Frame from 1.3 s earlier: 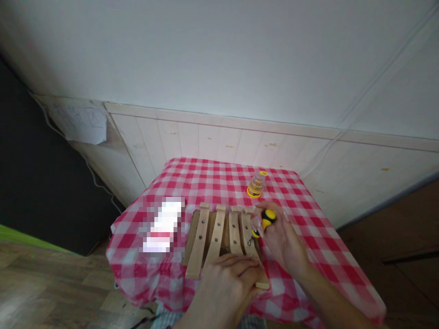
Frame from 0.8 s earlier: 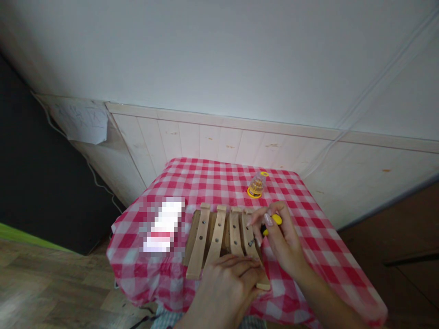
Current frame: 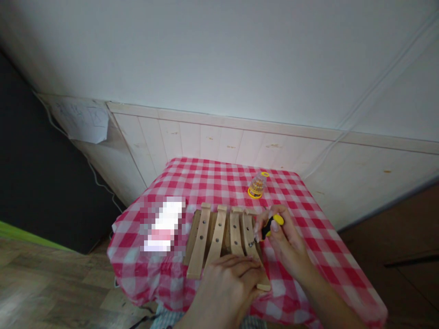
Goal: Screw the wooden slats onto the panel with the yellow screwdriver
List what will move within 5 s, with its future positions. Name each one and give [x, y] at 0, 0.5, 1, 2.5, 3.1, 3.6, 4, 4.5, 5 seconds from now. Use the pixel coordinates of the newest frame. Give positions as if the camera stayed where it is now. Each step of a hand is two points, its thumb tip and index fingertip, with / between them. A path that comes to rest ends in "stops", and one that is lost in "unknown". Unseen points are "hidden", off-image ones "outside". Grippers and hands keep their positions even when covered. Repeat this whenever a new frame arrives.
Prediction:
yellow and black screwdriver: [270, 226] [263, 231] [265, 226] [260, 226] [263, 223] [271, 230] [265, 227] [268, 226] [263, 227]
right hand: [272, 220]/[268, 220] [272, 222]/[257, 225] [280, 216]/[256, 210] [269, 213]/[252, 218] [275, 210]/[256, 205] [265, 219]/[271, 221] [282, 214]/[260, 218] [268, 211]/[267, 213] [270, 217]/[258, 215]

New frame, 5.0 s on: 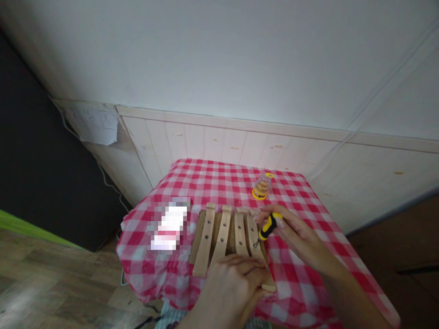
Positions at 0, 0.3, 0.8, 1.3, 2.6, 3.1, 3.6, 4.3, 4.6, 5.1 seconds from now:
yellow and black screwdriver: [268, 228] [276, 231] [268, 230] [276, 232] [275, 237] [271, 234] [269, 228] [272, 232] [275, 233] [265, 229]
right hand: [275, 217]/[263, 215] [265, 216]/[277, 225] [277, 216]/[258, 211] [264, 215]/[269, 227] [263, 223]/[264, 227] [268, 229]/[269, 228] [276, 210]/[265, 223] [261, 215]/[266, 226] [272, 222]/[263, 236] [264, 221]/[259, 221]

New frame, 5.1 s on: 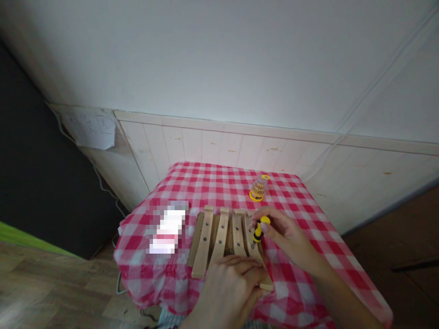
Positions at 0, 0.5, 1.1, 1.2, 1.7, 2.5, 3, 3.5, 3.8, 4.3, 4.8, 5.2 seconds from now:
right hand: [260, 221]/[255, 221] [270, 216]/[251, 219] [261, 214]/[263, 222] [266, 213]/[259, 218] [264, 216]/[263, 217] [261, 215]/[264, 217] [266, 215]/[255, 221] [265, 214]/[249, 222] [261, 225]/[260, 224] [267, 217]/[251, 224] [274, 214]/[255, 220] [263, 223]/[261, 223]

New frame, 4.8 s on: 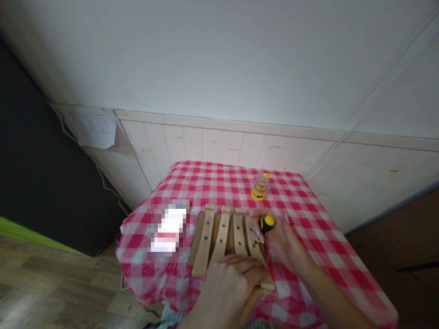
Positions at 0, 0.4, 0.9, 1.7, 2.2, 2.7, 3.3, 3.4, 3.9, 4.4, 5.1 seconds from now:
yellow and black screwdriver: [265, 228] [264, 229] [260, 230] [261, 231] [265, 232] [266, 230] [258, 233] [262, 232] [268, 232] [268, 233] [281, 209]
left hand: [266, 287]/[271, 280] [265, 286]/[272, 281] [266, 285]/[271, 279] [266, 282]/[271, 279] [265, 286]/[271, 280] [267, 287]/[271, 281] [267, 286]/[271, 280] [266, 287]/[271, 281] [267, 288]/[272, 278] [269, 284]/[271, 277] [236, 283]/[242, 256]
right hand: [276, 213]/[256, 219] [264, 222]/[262, 222] [265, 217]/[252, 223] [263, 221]/[258, 221] [277, 218]/[253, 224] [260, 223]/[264, 225] [261, 228]/[252, 227] [263, 228]/[260, 227] [262, 219]/[258, 223] [261, 213]/[264, 231] [277, 206]/[274, 207]

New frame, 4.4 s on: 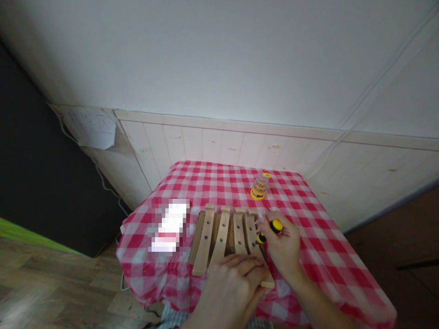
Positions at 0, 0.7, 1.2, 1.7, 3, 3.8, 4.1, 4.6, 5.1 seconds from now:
yellow and black screwdriver: [268, 232] [281, 208] [272, 209] [273, 207] [281, 212] [269, 227] [263, 229] [263, 239] [265, 240]
left hand: [269, 283]/[271, 276] [236, 282]/[242, 255] [206, 276]/[211, 253] [214, 274]/[218, 258] [276, 303]/[271, 284] [262, 278]/[260, 249] [259, 275]/[260, 252] [256, 275]/[259, 253] [254, 275]/[260, 256]
right hand: [260, 213]/[264, 231] [276, 206]/[274, 207] [269, 206]/[269, 206] [273, 207]/[270, 203] [270, 211]/[267, 211] [258, 222]/[254, 225] [253, 224]/[249, 227] [260, 231]/[248, 229] [261, 232]/[250, 230]

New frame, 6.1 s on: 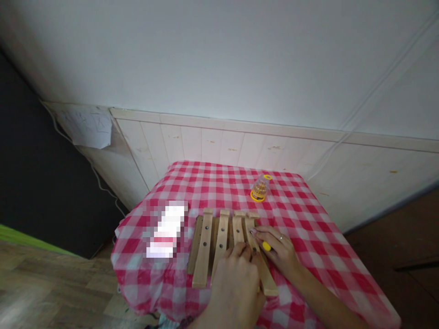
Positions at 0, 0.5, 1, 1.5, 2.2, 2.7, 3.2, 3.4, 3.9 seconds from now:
yellow and black screwdriver: [265, 245] [265, 245] [263, 241] [277, 218] [267, 217] [274, 222] [259, 221] [263, 218] [264, 221]
right hand: [260, 237]/[249, 234] [260, 237]/[251, 236] [259, 236]/[248, 234] [286, 209]/[275, 213] [278, 207]/[260, 214] [268, 212]/[274, 216] [266, 208]/[253, 216] [264, 212]/[261, 213] [275, 212]/[265, 214]

